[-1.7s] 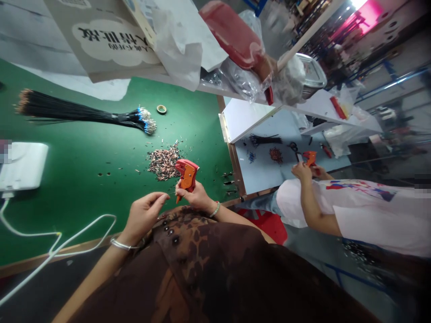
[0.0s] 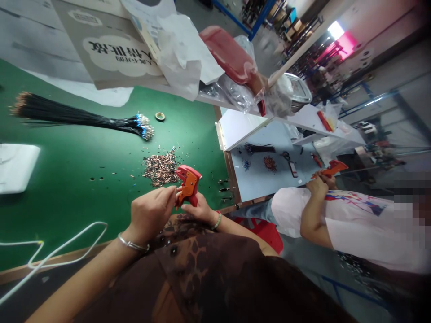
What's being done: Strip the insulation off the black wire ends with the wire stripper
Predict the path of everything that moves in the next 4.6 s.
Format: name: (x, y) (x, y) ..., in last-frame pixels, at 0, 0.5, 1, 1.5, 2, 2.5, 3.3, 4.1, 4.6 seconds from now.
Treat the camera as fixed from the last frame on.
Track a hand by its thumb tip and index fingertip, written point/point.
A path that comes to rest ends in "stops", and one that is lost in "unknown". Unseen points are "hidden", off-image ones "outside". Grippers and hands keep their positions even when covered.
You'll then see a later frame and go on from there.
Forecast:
red and orange wire stripper: (188, 188) (190, 185) (190, 185) (191, 186) (190, 186) (197, 178) (183, 192) (185, 192) (189, 183)
left hand: (176, 194)/(176, 192) (180, 194)/(179, 196) (177, 195)/(177, 198) (179, 195)/(178, 198) (180, 195)/(179, 196) (151, 186)/(154, 180) (157, 187)/(159, 188) (163, 187)/(165, 190) (147, 189)/(147, 190)
right hand: (181, 207)/(178, 194) (180, 206)/(178, 196) (180, 202)/(178, 195) (180, 201)/(181, 202) (179, 198)/(184, 203) (192, 186)/(187, 179) (186, 203)/(174, 199) (186, 201)/(181, 203) (187, 194)/(186, 198)

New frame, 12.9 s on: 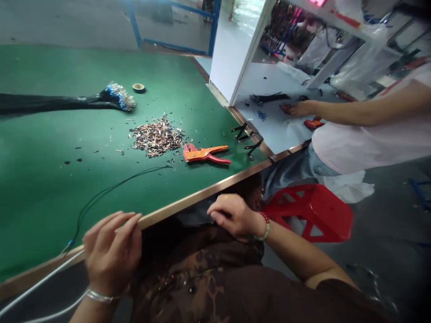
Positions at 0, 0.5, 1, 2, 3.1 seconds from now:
red and orange wire stripper: (203, 154) (203, 154) (204, 157) (174, 176) (222, 141)
left hand: (139, 228)/(142, 216) (135, 204)/(118, 179) unknown
right hand: (214, 217)/(211, 216) (212, 173)/(209, 152) (203, 167)/(207, 147) (179, 181)/(176, 165) (219, 149)/(215, 145)

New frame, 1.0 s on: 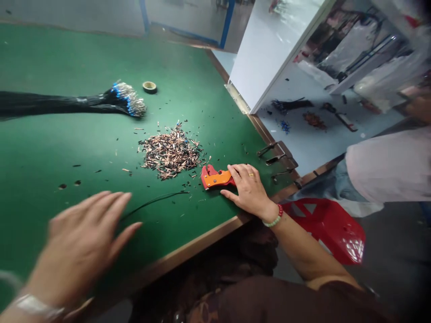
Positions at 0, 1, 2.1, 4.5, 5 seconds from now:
red and orange wire stripper: (224, 179) (189, 204) (251, 166) (218, 181) (206, 183)
right hand: (223, 191)/(228, 167) (196, 211)/(192, 188) (248, 176)/(240, 169) (215, 206)/(205, 182) (204, 209)/(193, 186)

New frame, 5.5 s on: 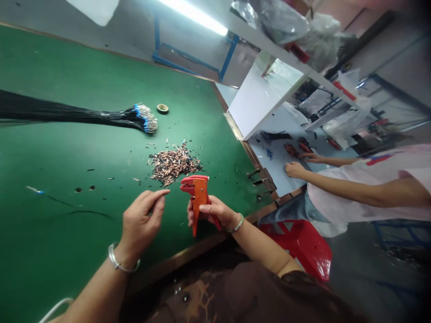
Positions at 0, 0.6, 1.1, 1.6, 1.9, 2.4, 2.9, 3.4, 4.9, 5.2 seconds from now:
red and orange wire stripper: (200, 197) (184, 193) stops
single black wire with blue connector: (101, 214) (95, 212) (103, 207) (106, 209) (105, 210) (109, 209) (109, 207) (112, 207) (78, 262) (75, 260)
left hand: (164, 201)/(169, 193) (159, 197)/(162, 191) (156, 197)/(162, 193) (158, 200)/(162, 197) (158, 201)/(161, 198) (158, 200)/(159, 197) (156, 200)/(159, 196) (157, 201)/(159, 198) (154, 199)/(160, 192) (156, 199)/(159, 192)
right hand: (201, 209)/(189, 209) (190, 203)/(178, 206) (188, 202)/(178, 209) (186, 202)/(181, 210) (186, 203)/(182, 211) (185, 210)/(185, 213) (190, 207)/(175, 213) (186, 205)/(178, 213) (187, 201)/(179, 209) (186, 201)/(180, 209)

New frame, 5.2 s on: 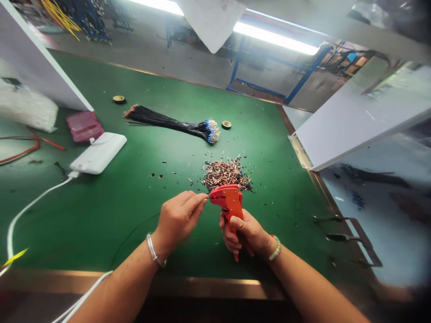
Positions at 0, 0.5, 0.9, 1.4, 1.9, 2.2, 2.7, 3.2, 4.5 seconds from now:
red and orange wire stripper: (232, 209) (232, 209) (231, 211) (247, 201) (246, 202) (244, 203) (236, 207) (232, 213) (233, 213)
single black wire with blue connector: (135, 230) (147, 222) (146, 222) (135, 227) (136, 228) (140, 230) (152, 227) (149, 229) (144, 233)
right hand: (232, 219)/(222, 225) (240, 219)/(216, 222) (238, 221)/(216, 224) (243, 219)/(229, 208) (235, 217)/(231, 203) (233, 219)/(228, 205) (233, 228)/(220, 215) (231, 234)/(216, 223) (228, 229)/(220, 226)

